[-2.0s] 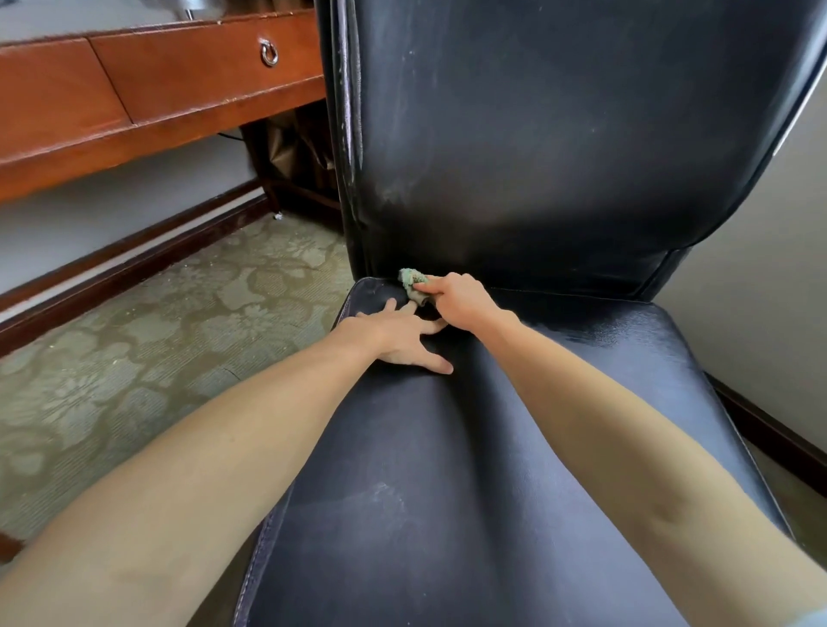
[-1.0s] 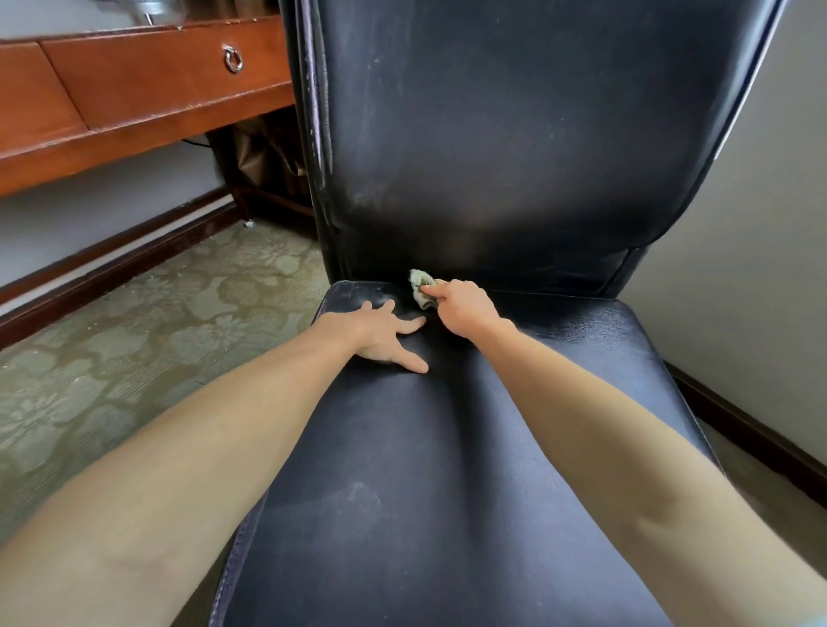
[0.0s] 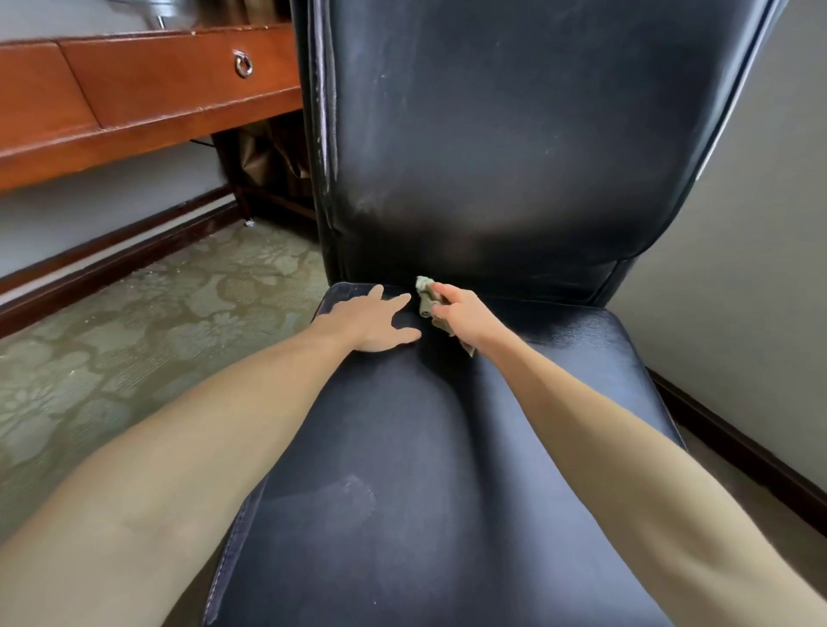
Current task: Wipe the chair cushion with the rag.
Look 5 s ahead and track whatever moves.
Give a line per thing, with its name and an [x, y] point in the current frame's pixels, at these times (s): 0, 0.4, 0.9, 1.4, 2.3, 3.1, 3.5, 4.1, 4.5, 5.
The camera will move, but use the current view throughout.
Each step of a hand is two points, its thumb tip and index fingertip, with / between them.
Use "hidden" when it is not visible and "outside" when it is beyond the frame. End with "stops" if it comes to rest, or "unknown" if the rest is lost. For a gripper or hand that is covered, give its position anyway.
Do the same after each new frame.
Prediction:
green rag: [433, 304] [449, 305] [374, 296] [363, 295] [338, 313] [327, 342] [331, 323] [321, 351] [329, 331] [314, 369]
left hand: [420, 331]/[407, 291] [467, 326]/[475, 296] [380, 309]/[388, 286] [377, 305]/[378, 282] [346, 325]/[353, 299] [328, 346]/[335, 320] [338, 332]/[340, 306] [340, 362]/[344, 338] [340, 344]/[350, 317] [318, 386]/[334, 354]
right hand: [439, 310]/[432, 285] [487, 327]/[488, 306] [469, 323]/[470, 303] [396, 318]/[397, 303] [367, 335]/[372, 309] [365, 336]/[372, 309] [363, 342]/[368, 313] [362, 345]/[368, 316] [362, 359]/[373, 324] [352, 373]/[361, 337]

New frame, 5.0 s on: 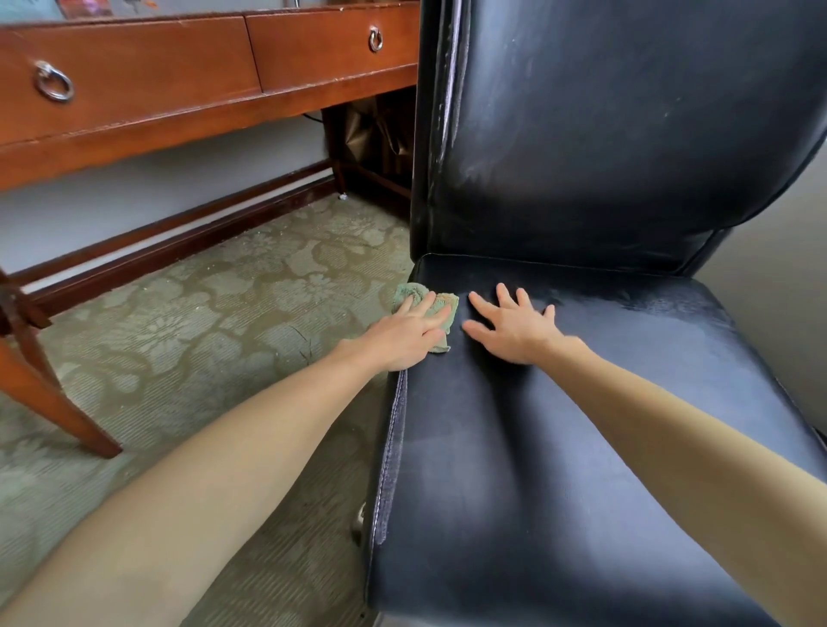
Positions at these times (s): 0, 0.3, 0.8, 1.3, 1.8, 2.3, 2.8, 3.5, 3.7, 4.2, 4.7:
green rag: [430, 313] [434, 304] [421, 343] [434, 300] [420, 352] [429, 312] [425, 323] [416, 341] [401, 376] [403, 382] [384, 488]
black leather swivel chair: [553, 271] [553, 271] [553, 271] [553, 271] [553, 271] [553, 271] [553, 271] [592, 288] [592, 290] [587, 293] [575, 293]
left hand: [435, 327]/[447, 302] [440, 317]/[451, 292] [426, 356]/[438, 328] [441, 316]/[450, 293] [424, 369]/[438, 340] [435, 327]/[448, 300] [429, 337]/[441, 314] [421, 356]/[432, 329] [402, 391]/[418, 362] [410, 397]/[423, 365] [384, 508]/[404, 460]
right hand: [465, 320]/[472, 291] [457, 349]/[469, 311] [454, 356]/[465, 316] [447, 359]/[465, 316] [446, 362]/[466, 318] [446, 357]/[467, 317] [446, 348]/[470, 312] [443, 369]/[460, 333] [443, 369]/[460, 333] [445, 380]/[458, 340] [448, 390]/[459, 347]

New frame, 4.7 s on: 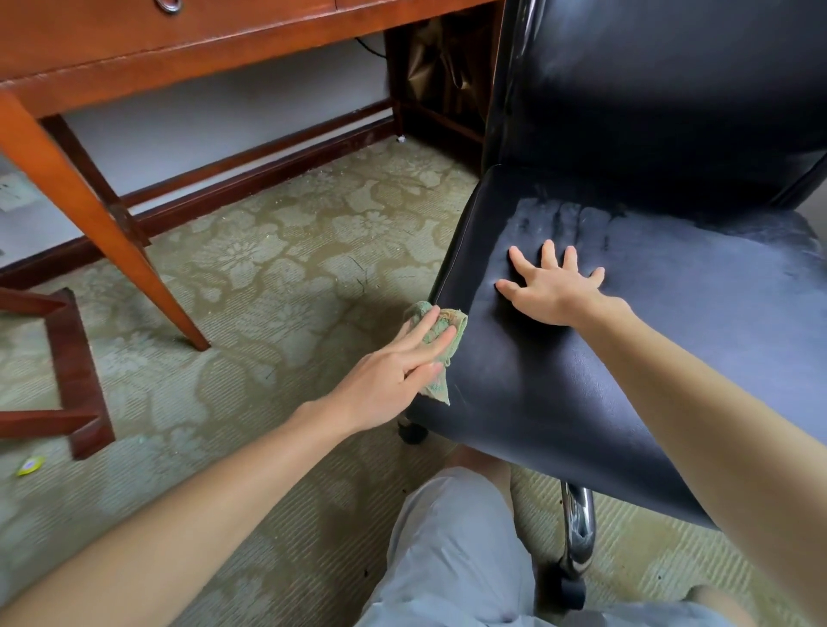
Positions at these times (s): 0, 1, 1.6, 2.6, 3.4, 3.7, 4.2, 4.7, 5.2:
green rag: [437, 344] [471, 304] [478, 270] [515, 218] [603, 185] [558, 179] [552, 176] [615, 186] [587, 174]
black leather swivel chair: [636, 202] [633, 200] [616, 189] [612, 182] [638, 177] stops
left hand: [436, 360]/[456, 324] [479, 311]/[489, 281] [488, 277]/[499, 252] [521, 229]/[536, 208] [607, 188]/[617, 170] [560, 180]/[569, 161] [559, 186]/[559, 166] [604, 183]/[622, 158] [558, 208]/[522, 170]
right hand: [499, 279]/[511, 246] [509, 290]/[515, 256] [516, 298]/[519, 264] [558, 259]/[589, 226] [576, 254]/[591, 223] [577, 257]/[592, 224] [578, 261]/[591, 228] [593, 245]/[598, 227] [568, 187]/[573, 175]

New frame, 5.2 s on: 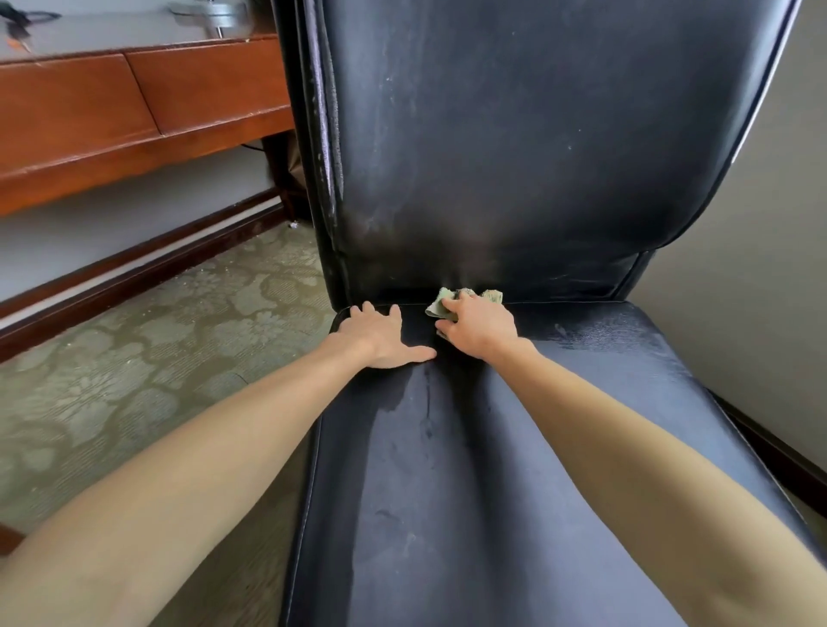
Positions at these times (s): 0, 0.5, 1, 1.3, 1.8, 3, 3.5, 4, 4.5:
green rag: [459, 303] [459, 295] [541, 306] [487, 300] [592, 315] [520, 294] [609, 311] [537, 301] [447, 298]
left hand: [433, 350]/[392, 301] [446, 343]/[414, 291] [457, 346]/[424, 295] [468, 357]/[432, 299] [479, 356]/[457, 296] [509, 369]/[488, 313] [508, 368]/[489, 313] [455, 372]/[441, 310] [444, 376]/[430, 316]
right hand: [441, 321]/[446, 301] [445, 312]/[433, 290] [548, 326]/[533, 306] [481, 309]/[471, 288] [595, 334]/[579, 316] [536, 313]/[505, 289] [625, 326]/[601, 312] [510, 315]/[509, 297] [446, 305]/[433, 294]

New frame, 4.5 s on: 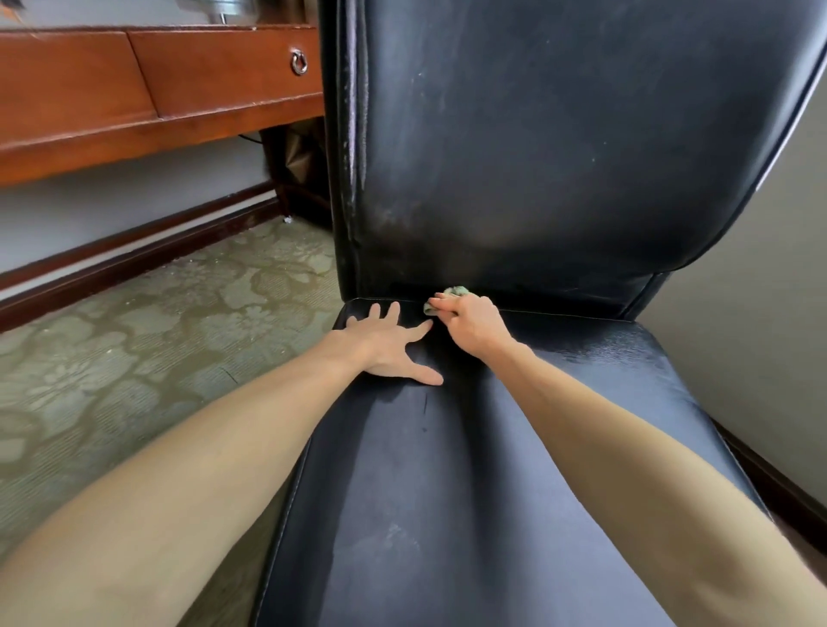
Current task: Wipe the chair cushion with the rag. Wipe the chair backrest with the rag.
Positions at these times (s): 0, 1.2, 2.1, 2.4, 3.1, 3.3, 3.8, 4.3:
green rag: [446, 301] [612, 354] [663, 398] [692, 433] outside hidden hidden outside
black leather swivel chair: [491, 310] [530, 313] [562, 327] [579, 335] stops
left hand: [441, 379]/[429, 318] [585, 397]/[566, 334] [628, 450]/[601, 365] [639, 459]/[619, 364] outside unknown
right hand: [445, 308]/[432, 296] [624, 371]/[606, 352] [689, 417]/[653, 390] [725, 454]/[682, 423] outside unknown

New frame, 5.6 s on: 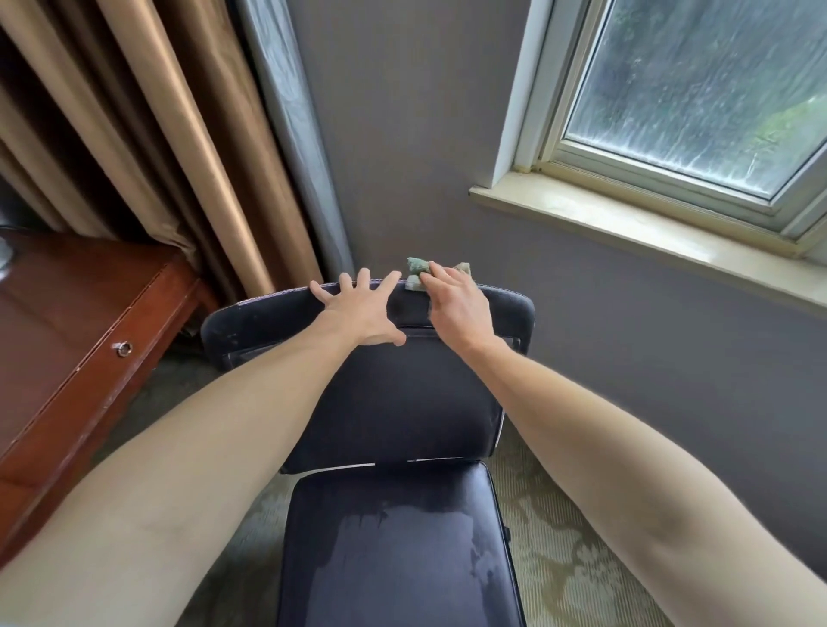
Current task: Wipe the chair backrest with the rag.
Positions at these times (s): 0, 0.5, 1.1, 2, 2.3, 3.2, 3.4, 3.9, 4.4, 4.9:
green rag: [428, 274] [495, 285] [453, 277] [448, 276] [443, 277] [427, 297] [438, 304] [364, 295] [425, 304] [409, 303]
black leather swivel chair: [388, 458] [392, 460] [395, 459] [391, 461] [392, 460] [392, 461] [401, 459] [405, 460] [415, 460] [417, 463]
left hand: [402, 338]/[395, 269] [399, 340]/[404, 273] [406, 343]/[409, 273] [399, 328]/[394, 263] [344, 331]/[335, 269] [354, 336]/[341, 275] [358, 332]/[345, 268] [357, 338]/[345, 271] [380, 337]/[370, 268] [377, 342]/[368, 268]
right hand: [442, 295]/[426, 284] [501, 294]/[486, 282] [465, 290]/[451, 287] [459, 299]/[447, 296] [450, 298]/[437, 293] [421, 302]/[428, 272] [431, 290]/[430, 273] [371, 285]/[364, 269] [423, 283]/[418, 270] [407, 286]/[400, 269]

